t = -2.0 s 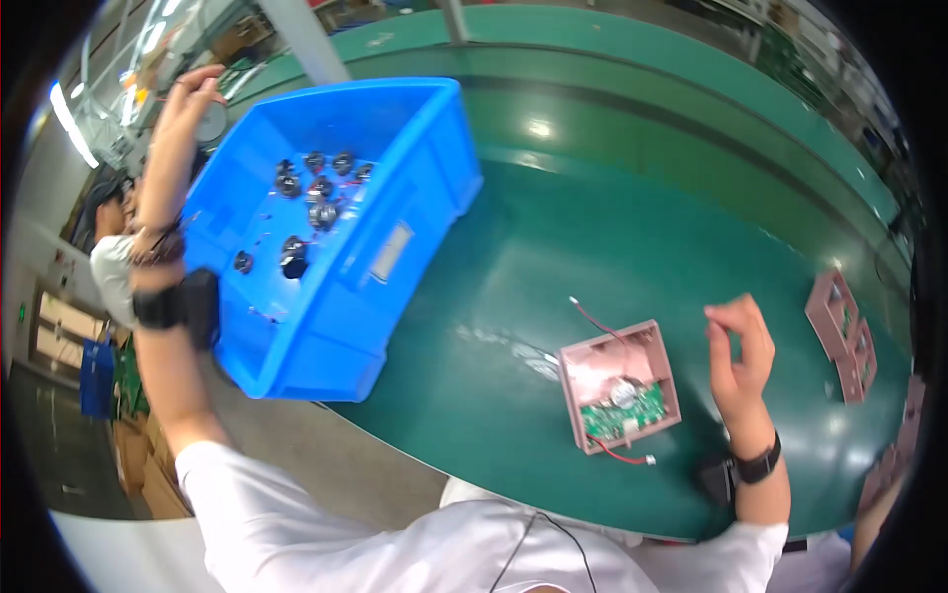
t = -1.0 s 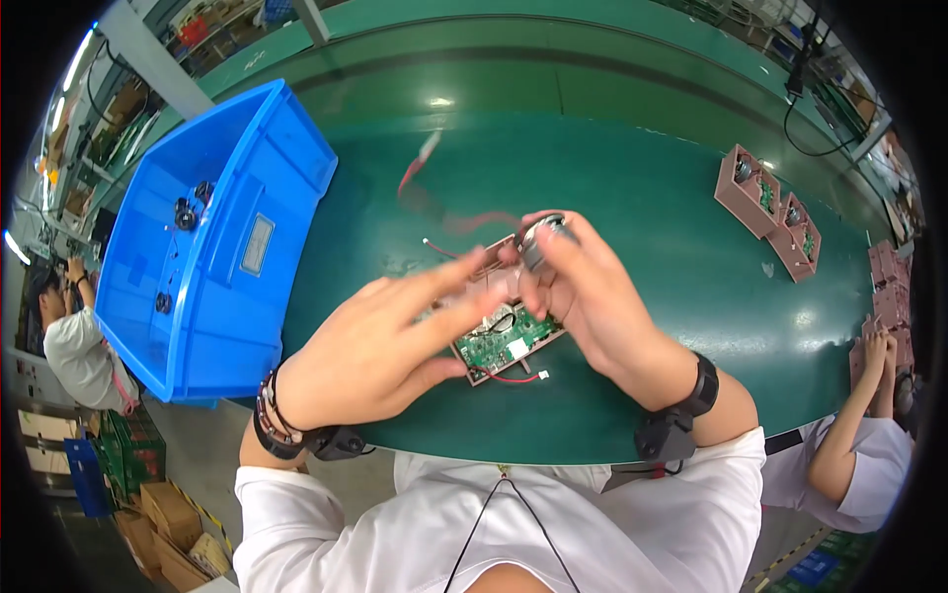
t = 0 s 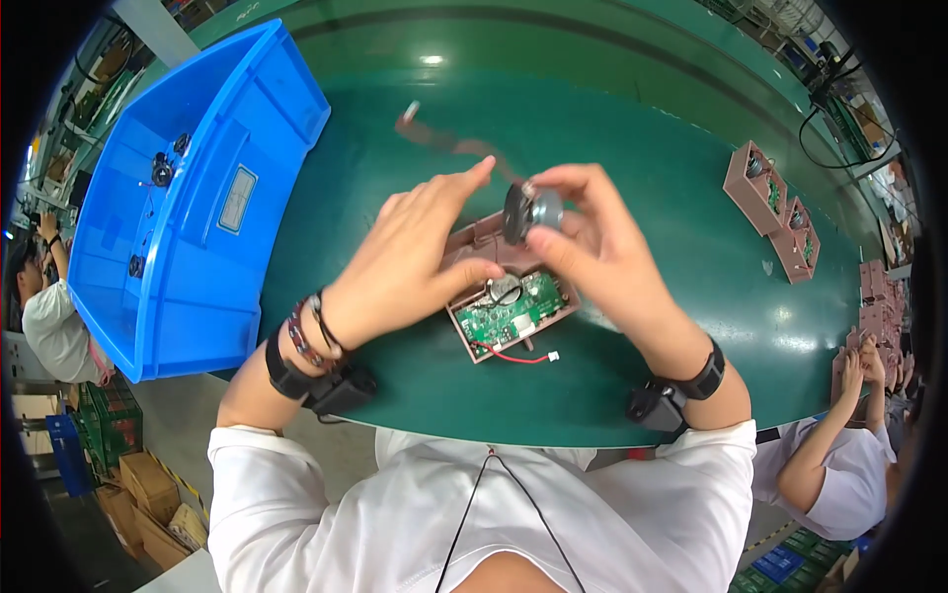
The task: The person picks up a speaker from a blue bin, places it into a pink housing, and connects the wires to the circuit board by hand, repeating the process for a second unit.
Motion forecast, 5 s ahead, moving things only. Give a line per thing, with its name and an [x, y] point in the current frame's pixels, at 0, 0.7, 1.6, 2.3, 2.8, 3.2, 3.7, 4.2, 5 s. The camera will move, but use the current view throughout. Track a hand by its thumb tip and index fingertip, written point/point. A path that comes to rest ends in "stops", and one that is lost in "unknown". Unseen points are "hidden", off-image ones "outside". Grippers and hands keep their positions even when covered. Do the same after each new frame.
pink housing with circuit board: [499, 289] [510, 387] [519, 385] [519, 386] [519, 385] [509, 379] stops
round speaker with wires: [532, 213] [515, 342] [489, 365] [490, 365] [488, 364] [486, 371] [476, 361] [484, 353] [477, 344]
left hand: [493, 249]/[490, 181] [459, 458]/[467, 409] [450, 448]/[439, 433] [452, 449]/[447, 434] [453, 446]/[447, 433] [444, 415]/[441, 414] [413, 380]/[440, 372] [441, 359]/[456, 359] [488, 357]/[495, 328]
right hand: [527, 235]/[531, 178] [515, 355]/[537, 308] [493, 372]/[505, 326] [489, 402]/[495, 329] [485, 401]/[491, 328] [489, 405]/[495, 343] [479, 398]/[495, 350] [440, 296]/[392, 277] [533, 313]/[522, 302]

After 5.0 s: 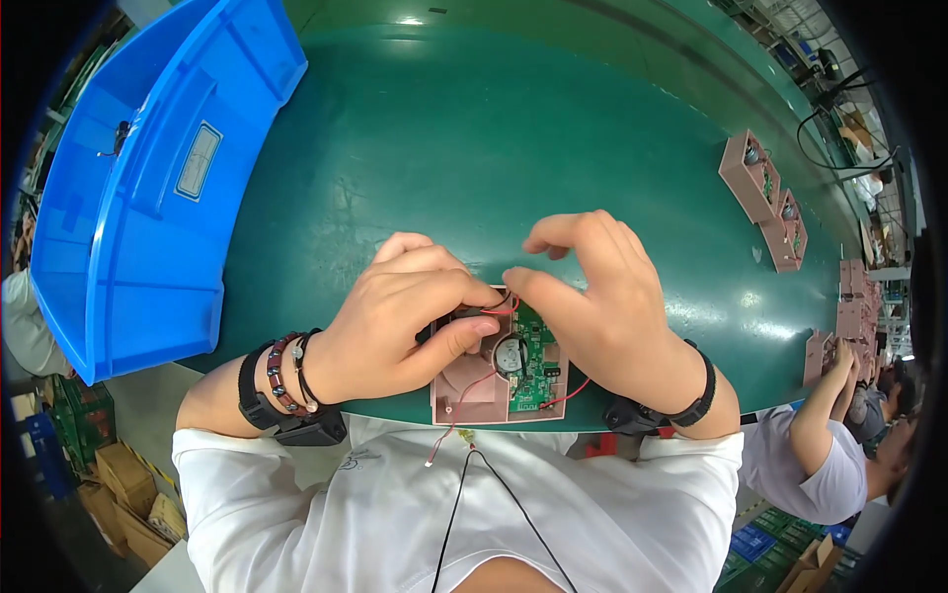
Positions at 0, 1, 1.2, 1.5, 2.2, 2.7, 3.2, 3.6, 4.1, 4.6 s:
pink housing with circuit board: [501, 357] [498, 356] [500, 357] [497, 355] [502, 359] [507, 360] [501, 356] [496, 360] [490, 339] [496, 349]
round speaker with wires: [468, 323] [465, 335] [468, 336] [468, 336] [468, 345] [471, 343] [461, 343] [456, 345] [447, 324] [453, 329]
left hand: [480, 338]/[489, 306] [473, 323]/[482, 279] [474, 322]/[481, 284] [465, 317]/[478, 281] [466, 326]/[466, 298] [473, 321]/[471, 290] [465, 320]/[465, 290] [462, 323]/[466, 290] [453, 289]/[456, 266] [463, 301]/[459, 278]
right hand: [532, 290]/[523, 277] [552, 321]/[531, 315] [551, 326]/[530, 321] [557, 330]/[536, 321] [546, 310]/[535, 307] [535, 300]/[535, 295] [517, 313]/[528, 302] [504, 313]/[508, 302] [503, 289]/[511, 281] [510, 299]/[529, 286]

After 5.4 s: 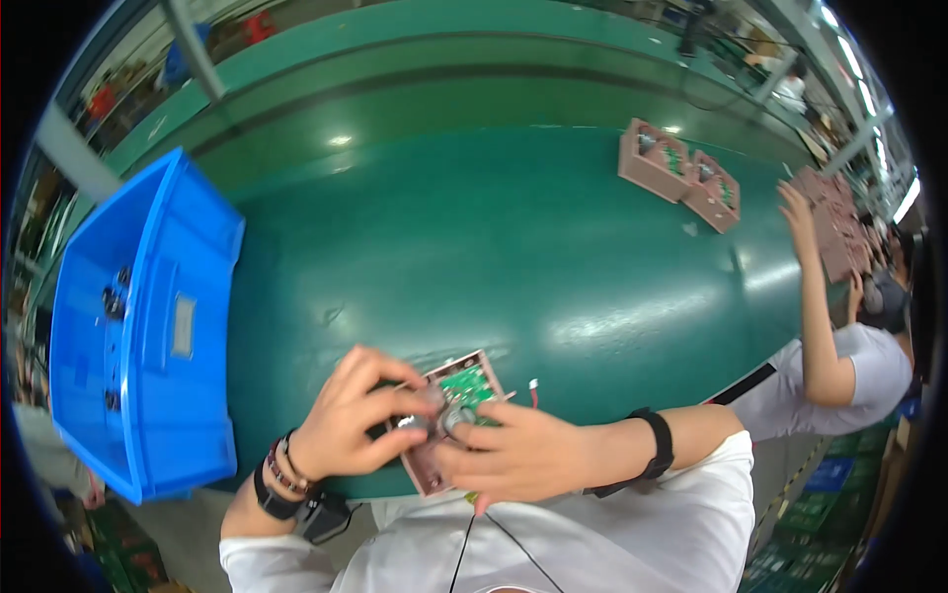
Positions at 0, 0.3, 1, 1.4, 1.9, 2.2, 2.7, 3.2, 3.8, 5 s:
pink housing with circuit board: [449, 420] [444, 411] [452, 394] [443, 383] [428, 381] [430, 380] [448, 373] [430, 377] [415, 383] [485, 322]
round speaker with wires: [409, 423] [410, 406] [407, 380] [396, 374] [390, 376] hidden hidden hidden hidden [450, 309]
left hand: [422, 437]/[425, 400] [418, 441]/[423, 419] [401, 385]/[406, 364] [396, 388]/[397, 363] [430, 387]/[425, 356] [426, 358]/[421, 349] [405, 338]/[403, 334] [378, 330]/[372, 325] [376, 334]/[371, 335] [444, 290]/[452, 264]
right hand: [474, 483]/[455, 462] [456, 467]/[443, 450] [476, 445]/[463, 423] [477, 430]/[464, 422] [471, 355]/[462, 339] [461, 348]/[455, 340] [429, 336]/[438, 325] [398, 329]/[411, 324] [387, 340]/[396, 329] [479, 389]/[489, 375]

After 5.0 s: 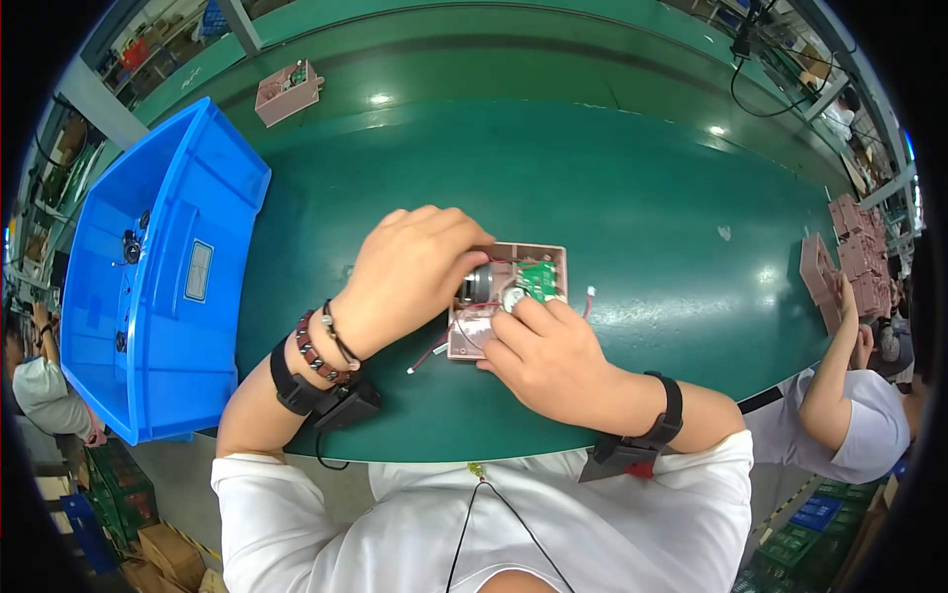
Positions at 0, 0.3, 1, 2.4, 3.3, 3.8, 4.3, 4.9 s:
pink housing with circuit board: [508, 301] [622, 231] [752, 199] stops
round speaker with wires: [474, 283] [618, 211] [748, 178] stops
pink housing with circuit board: [287, 92] [287, 92] [367, 72] [429, 282] [451, 312] [460, 336] [447, 348] [456, 328]
round speaker with wires: hidden hidden hidden [169, 313] hidden [384, 327] [403, 318] [475, 221]
left hand: [472, 262]/[483, 237] [481, 148]/[475, 96] [373, 96]/[376, 90] [185, 312]/[174, 287] unknown
right hand: [492, 367]/[505, 355] [604, 280]/[616, 267] [670, 174]/[675, 149] [508, 333]/[501, 323] [508, 345]/[528, 340] [520, 365]/[520, 359] [437, 357]/[421, 270] [473, 276]/[466, 189]

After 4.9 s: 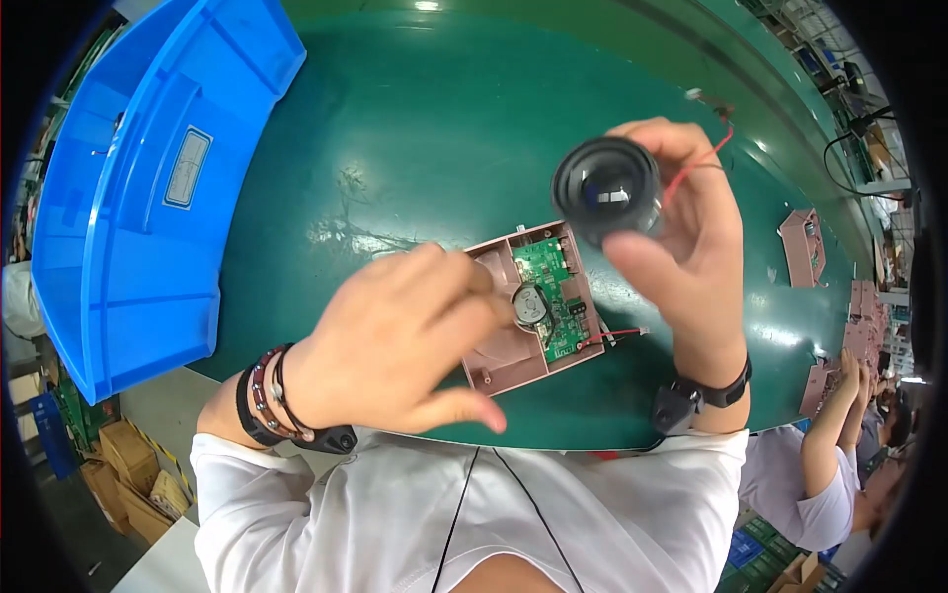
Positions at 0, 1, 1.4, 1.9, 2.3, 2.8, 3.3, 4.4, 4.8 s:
round speaker with wires: [607, 191] [488, 283] [483, 286] [484, 288] [482, 290] [483, 283] [482, 281] [470, 286] [471, 287]
left hand: [504, 414]/[493, 316] [479, 396]/[490, 388] [481, 397]/[488, 394] [483, 396]/[493, 390] [478, 395]/[488, 378] [477, 403]/[466, 296] [479, 405]/[460, 296] [444, 401]/[448, 398] [445, 402]/[447, 397]
right hand: [582, 260]/[604, 144] [497, 326]/[502, 263] [495, 319]/[503, 264] [492, 322]/[507, 266] [493, 326]/[503, 267] [491, 321]/[494, 263] [488, 306]/[505, 279] [478, 326]/[456, 219] [490, 328]/[430, 204]

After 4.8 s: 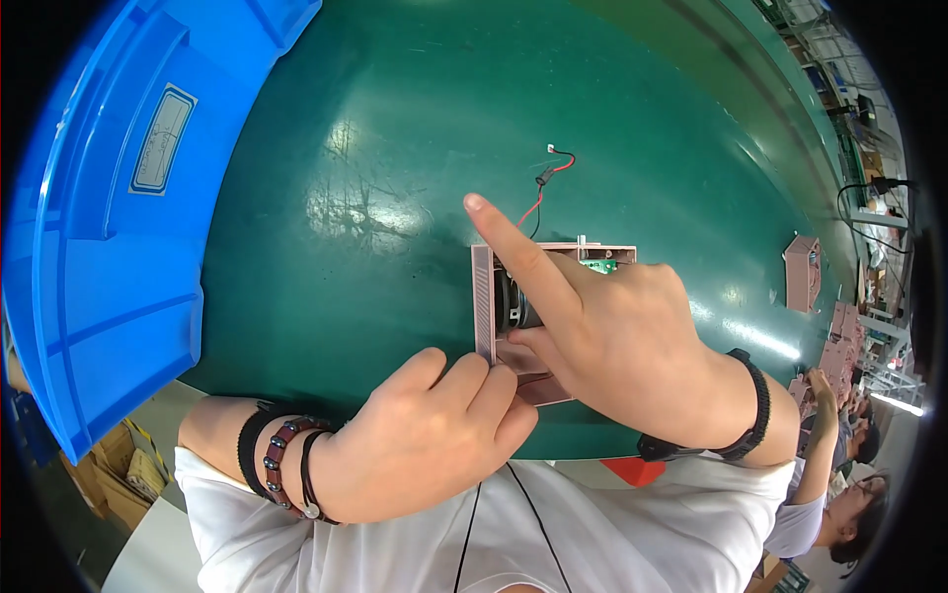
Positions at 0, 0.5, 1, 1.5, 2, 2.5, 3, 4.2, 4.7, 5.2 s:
pink housing with circuit board: [552, 323] [550, 323] [550, 321] [555, 326] [570, 332] [573, 333] [562, 325] [552, 320] stops
round speaker with wires: [515, 301] [513, 296] [508, 293] [514, 300] [532, 311] [534, 310] [523, 305] [508, 297] stops
left hand: [471, 416]/[477, 415] [472, 407]/[482, 391] [436, 340]/[483, 295] [431, 317]/[490, 300] [544, 287]/[540, 268] [537, 291]/[526, 292] [534, 275]/[523, 271] [542, 256]/[531, 215] [539, 258]/[530, 229] [523, 254]/[530, 239]
right hand: [523, 341]/[482, 205] [524, 330]/[484, 219] [600, 188]/[589, 121] [570, 186]/[567, 167] [576, 267]/[592, 248] [567, 286]/[579, 273] [587, 278]/[596, 267] [566, 274]/[575, 264] [578, 264]/[591, 259] [580, 279]/[598, 272]

